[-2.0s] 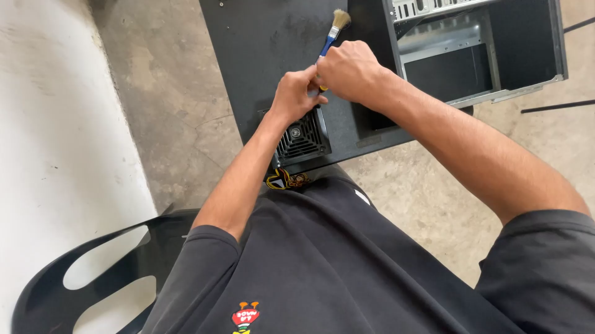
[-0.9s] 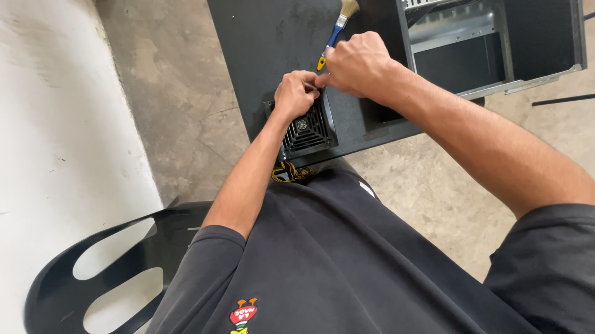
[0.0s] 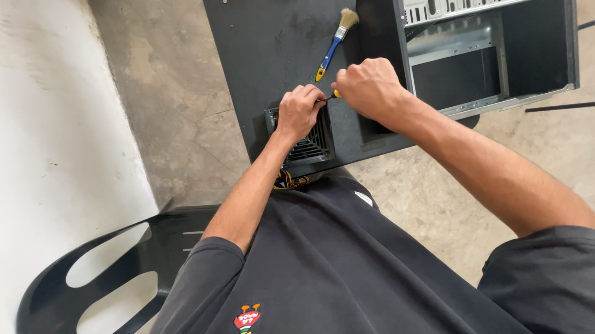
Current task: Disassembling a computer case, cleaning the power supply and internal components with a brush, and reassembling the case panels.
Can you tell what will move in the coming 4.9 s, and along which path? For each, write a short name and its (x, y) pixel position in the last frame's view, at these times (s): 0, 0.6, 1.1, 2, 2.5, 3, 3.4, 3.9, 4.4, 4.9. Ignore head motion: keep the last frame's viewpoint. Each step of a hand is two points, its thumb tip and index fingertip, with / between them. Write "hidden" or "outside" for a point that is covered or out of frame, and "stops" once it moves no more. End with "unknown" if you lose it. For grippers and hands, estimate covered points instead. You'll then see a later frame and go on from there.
yellow-handled screwdriver: (337, 94) (329, 99) (331, 103) (337, 98) (333, 94) (343, 82) (331, 87) (346, 92) (349, 98) (352, 105)
small dark screw: hidden hidden hidden hidden hidden (310, 84) (299, 63) hidden hidden hidden
left hand: (322, 101)/(322, 102) (325, 108)/(324, 101) (326, 107)/(327, 103) (324, 104)/(329, 101) (323, 103)/(324, 104) (312, 85)/(308, 82) (301, 66)/(299, 60) (234, 30)/(235, 27) (234, 34)/(234, 31) (235, 37)/(236, 26)
right hand: (333, 85)/(355, 87) (333, 94)/(338, 93) (333, 107)/(345, 102) (350, 88)/(323, 68) (345, 86)/(328, 82) (357, 81)/(352, 75) (341, 93)/(339, 85) (355, 96)/(353, 92) (358, 103)/(357, 97) (361, 111)/(361, 104)

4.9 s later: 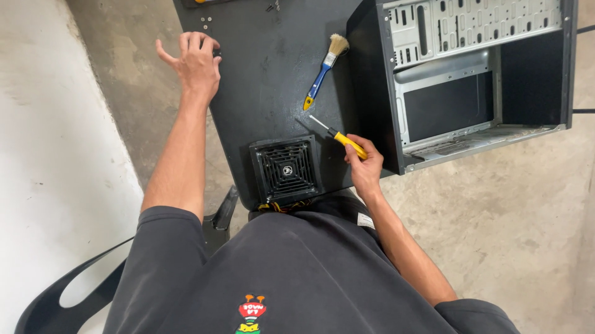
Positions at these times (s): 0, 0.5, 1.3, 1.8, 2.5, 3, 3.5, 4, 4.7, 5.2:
yellow-handled screwdriver: (338, 137) (292, 184) (264, 204) (271, 204) (259, 208) (267, 203) (264, 202) (264, 201) (264, 200) (269, 191)
left hand: (217, 59)/(217, 50) (280, 184)/(283, 184) (267, 204)/(270, 202) (271, 202)/(267, 189) (264, 192)/(266, 185) (265, 194)/(264, 191) (265, 194)/(264, 188) (267, 196)/(261, 201) (271, 203)/(265, 200) (264, 195)/(263, 194)
right hand: (347, 144)/(348, 136) (291, 184)/(295, 175) (258, 205)/(261, 200) (256, 201)/(287, 191) (258, 200)/(252, 200) (270, 195)/(279, 196) (268, 194)/(262, 194) (261, 192)/(263, 189) (270, 199)/(256, 188) (270, 183)/(278, 182)

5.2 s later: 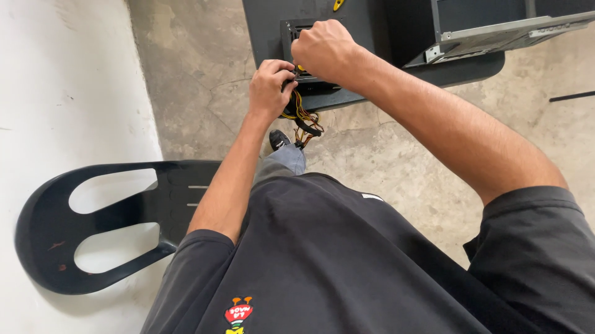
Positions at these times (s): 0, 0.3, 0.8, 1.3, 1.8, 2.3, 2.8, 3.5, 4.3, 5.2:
yellow-handled screwdriver: (300, 68) hidden hidden hidden hidden (303, 65) (316, 67) (319, 63) (315, 65) (302, 66)
right hand: (303, 56)/(311, 59) (296, 75)/(298, 51) (299, 57)/(299, 59) (293, 56)/(297, 57) (300, 57)/(311, 67) (298, 58)/(317, 53) (309, 56)/(331, 57) (319, 53)/(327, 52) (314, 57)/(322, 53) (301, 59)/(309, 55)

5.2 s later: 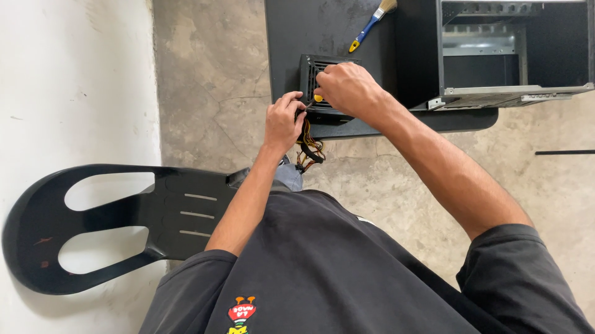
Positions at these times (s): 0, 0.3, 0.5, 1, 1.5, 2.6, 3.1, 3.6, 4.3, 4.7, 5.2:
yellow-handled screwdriver: (318, 97) (317, 99) hidden hidden hidden (391, 145) (382, 136) (380, 133) (379, 134) (389, 132) (382, 83)
small dark screw: hidden hidden hidden hidden hidden (276, 13) outside outside outside outside hidden
left hand: (305, 113)/(303, 110) (306, 113)/(303, 111) (305, 114)/(303, 110) (299, 112)/(302, 105) (305, 113)/(303, 107) (274, 20)/(276, 18) (281, 5)/(280, 1) (281, 4)/outside outside (325, 9)/outside (325, 118)/(325, 55)
right hand: (318, 91)/(326, 89) (315, 93)/(324, 89) (314, 97)/(322, 98) (296, 106)/(292, 103) (305, 96)/(303, 97) (395, 151)/(399, 153) (384, 141)/(389, 142) (382, 137)/(387, 138) (381, 139)/(386, 140) (395, 134)/(400, 133) (382, 85)/(388, 75)

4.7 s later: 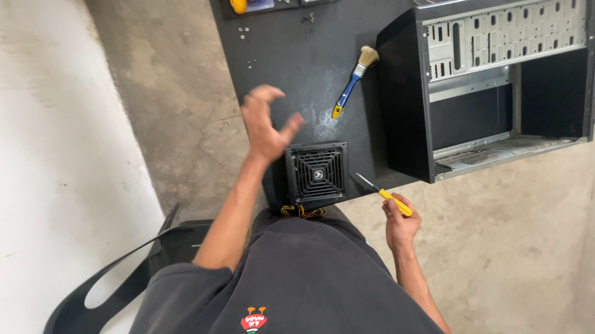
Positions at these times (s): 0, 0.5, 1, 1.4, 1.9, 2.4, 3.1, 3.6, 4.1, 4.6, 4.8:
yellow-handled screwdriver: (384, 194) (374, 193) (370, 201) (368, 197) (358, 192) (355, 189) (360, 189) (358, 189) (358, 189) (358, 193) (359, 196)
left hand: (304, 116)/(283, 96) (320, 205)/(311, 150) (349, 205)/(355, 166) (346, 196)/(352, 182) (353, 194)/(362, 190) (355, 195)/(347, 196) (357, 196)/(360, 180) (363, 196)/(360, 170) (347, 189)/(351, 183) (348, 188)/(349, 185) (347, 188)/(346, 188)
right hand: (390, 199)/(395, 193) (374, 194)/(380, 187) (369, 200)/(372, 193) (369, 196)/(369, 189) (355, 201)/(371, 182) (356, 194)/(357, 183) (354, 196)/(362, 179) (362, 183)/(367, 181) (344, 198)/(360, 175) (356, 198)/(355, 184) (365, 188)/(355, 191)

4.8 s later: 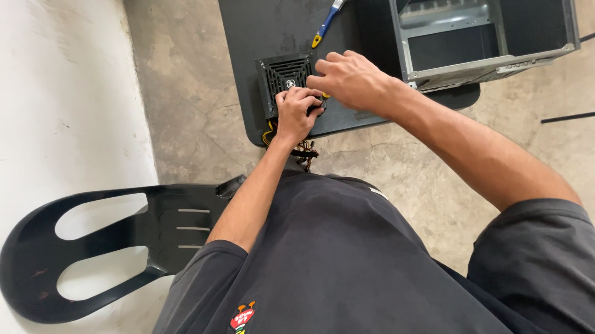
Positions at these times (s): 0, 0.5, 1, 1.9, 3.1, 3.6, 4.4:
yellow-handled screwdriver: (326, 95) (329, 94) (335, 96) (343, 98) (337, 83) (336, 84) (331, 88)
small dark screw: hidden hidden hidden (307, 91) (245, 1) (243, 1) (239, 1)
left hand: (321, 109)/(320, 106) (323, 108)/(320, 105) (323, 107)/(324, 97) (308, 91)/(303, 90) (245, 3)/(243, 0) (245, 4)/outside (280, 104)/(255, 88)
right hand: (332, 86)/(321, 87) (334, 88)/(331, 94) (321, 96)/(329, 84) (350, 103)/(355, 108) (338, 90)/(344, 95) (333, 93)/(342, 95) (329, 105)/(339, 91)

